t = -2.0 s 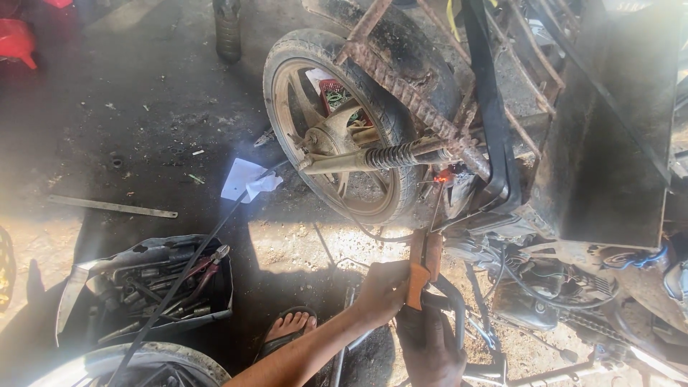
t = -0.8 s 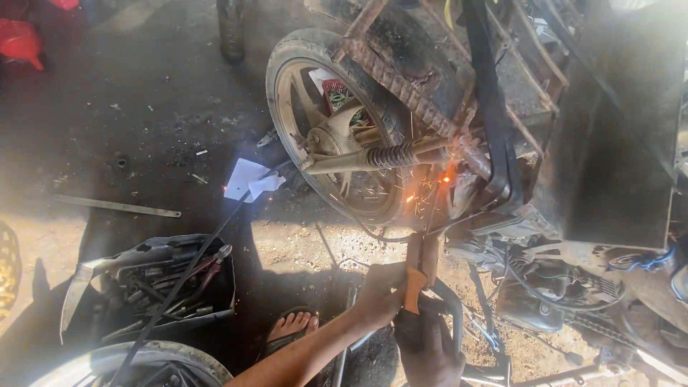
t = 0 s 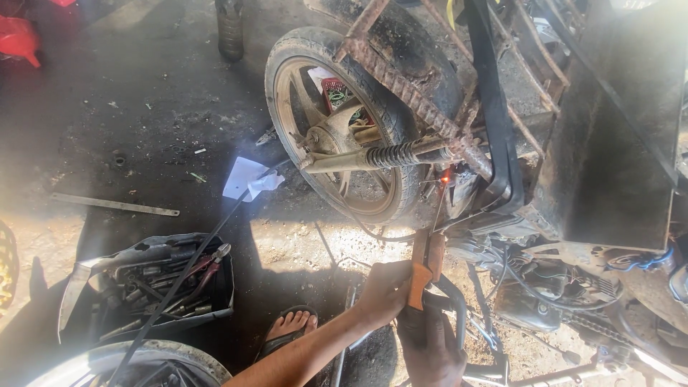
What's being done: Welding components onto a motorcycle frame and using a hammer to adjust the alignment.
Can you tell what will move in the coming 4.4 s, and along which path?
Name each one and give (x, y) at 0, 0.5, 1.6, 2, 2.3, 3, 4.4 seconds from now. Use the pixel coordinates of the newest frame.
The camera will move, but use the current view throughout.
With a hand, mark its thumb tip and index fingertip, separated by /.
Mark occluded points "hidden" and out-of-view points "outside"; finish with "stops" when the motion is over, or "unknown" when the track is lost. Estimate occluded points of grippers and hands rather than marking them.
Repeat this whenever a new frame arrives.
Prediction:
orange welding electrode holder: (423, 277) (419, 283) (414, 282) (440, 285) (433, 282) (395, 307) (417, 297)
left hand: (417, 275)/(427, 275) (413, 282)/(428, 281) (415, 275)/(422, 283) (420, 284)/(425, 289) (418, 283)/(426, 290) (424, 288)/(417, 294) (413, 314)/(424, 306)
right hand: (402, 315)/(430, 294) (403, 318)/(424, 304) (398, 318)/(422, 302) (400, 327)/(436, 302) (395, 324)/(438, 296) (390, 336)/(411, 312) (410, 318)/(418, 299)

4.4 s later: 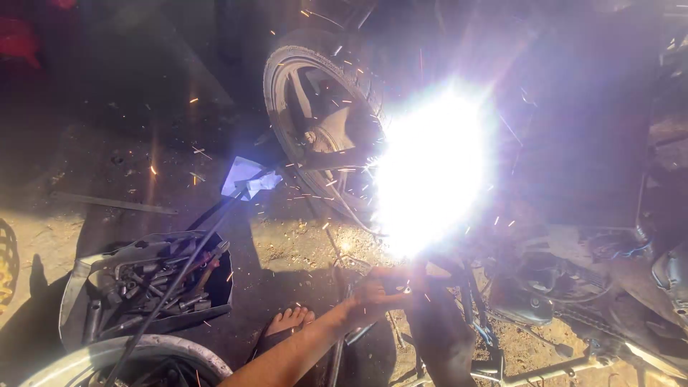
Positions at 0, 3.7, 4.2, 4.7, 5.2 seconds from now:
orange welding electrode holder: (417, 282) hidden hidden (422, 305) (419, 253)
left hand: (414, 298)/(425, 290) (410, 207)/(402, 201) (406, 227)/(396, 204) (423, 254)/(419, 246) (435, 251)/(420, 202)

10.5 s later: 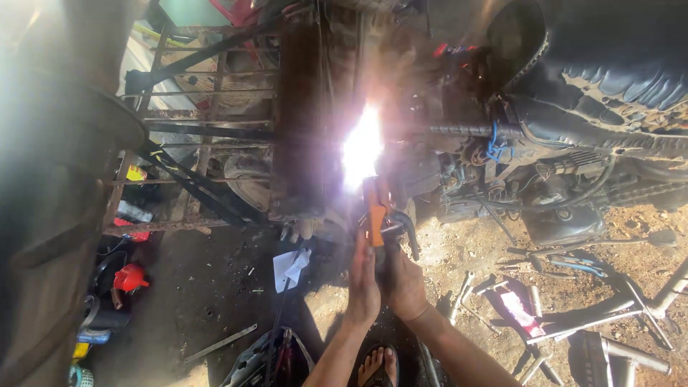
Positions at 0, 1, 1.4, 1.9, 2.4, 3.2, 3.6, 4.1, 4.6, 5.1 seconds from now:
orange welding electrode holder: (376, 219) (374, 219) (376, 221) (378, 221) (378, 220) (414, 273) (431, 297) (467, 278) (476, 274) (474, 277)
left hand: (368, 250)/(360, 227) (365, 250)/(360, 223) (366, 250)/(367, 222) (369, 250)/(365, 223) (368, 251)/(362, 224) (371, 251)/(364, 221) (377, 252)/(380, 241) (404, 225)/(397, 220) (397, 223)/(393, 217) (391, 224)/(390, 214)
right hand: (377, 265)/(388, 235) (374, 269)/(387, 240) (377, 264)/(388, 234) (376, 269)/(387, 242) (374, 268)/(387, 239) (380, 273)/(394, 247) (401, 334)/(420, 313) (427, 324)/(457, 298) (435, 319)/(464, 299) (432, 322)/(463, 301)

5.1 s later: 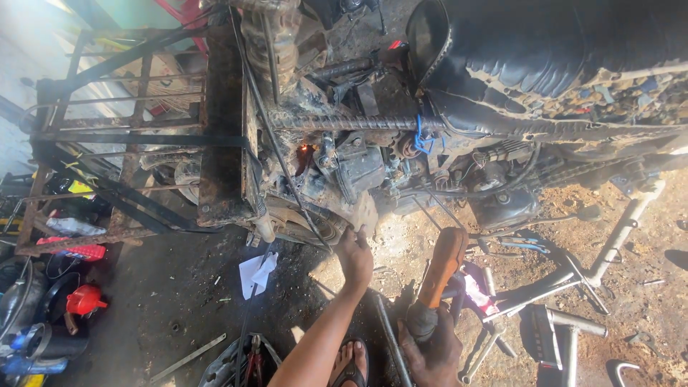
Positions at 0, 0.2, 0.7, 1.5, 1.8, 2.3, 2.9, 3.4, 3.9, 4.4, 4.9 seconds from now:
orange welding electrode holder: (440, 276) (439, 273) (446, 273) (426, 278) (418, 286) (428, 291) (441, 290) (436, 291) (461, 303) (633, 351) outside
left hand: (359, 230)/(357, 219) (361, 228)/(358, 220) (358, 230)/(356, 222) (366, 243)/(356, 231) (369, 250)/(360, 238) (378, 259)/(372, 249) (357, 226)/(350, 214) (353, 222)/(352, 216) (359, 238)/(353, 224) (367, 248)/(368, 242) (349, 251)/(351, 244)
right hand: (403, 325)/(431, 301) (403, 324)/(433, 300) (405, 324)/(435, 301) (394, 329)/(428, 304) (393, 334)/(423, 307) (394, 337)/(417, 309) (399, 332)/(427, 307) (400, 335)/(426, 307) (431, 313)/(428, 306) (589, 360)/(581, 359) (619, 363)/(604, 355)

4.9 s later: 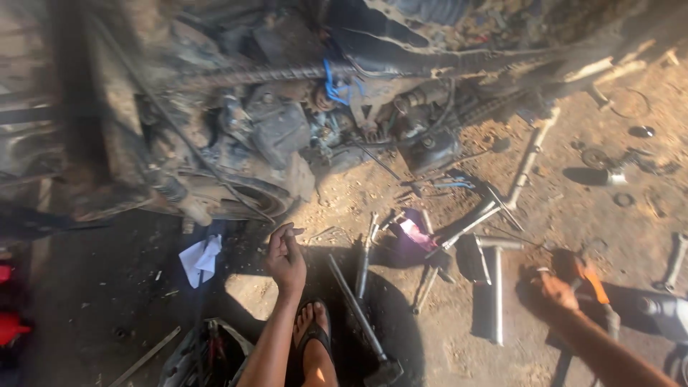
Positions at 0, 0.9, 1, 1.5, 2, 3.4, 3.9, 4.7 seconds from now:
metal hammer with pipe handle: (499, 277) (385, 276) (350, 269) (298, 213) (283, 250) (356, 252) (327, 235) (350, 264)
left hand: (290, 233)/(291, 225) (257, 221)/(249, 239) (256, 225)/(249, 239) (258, 229)/(254, 239) (256, 232)/(249, 241) stops
right hand: (545, 278)/(533, 275) (388, 312)/(382, 303) (355, 301)/(353, 287) (313, 252)/(311, 260) (310, 279)/(308, 275) (342, 277)/(345, 289) (337, 278)/(338, 281) (352, 300)/(352, 296)

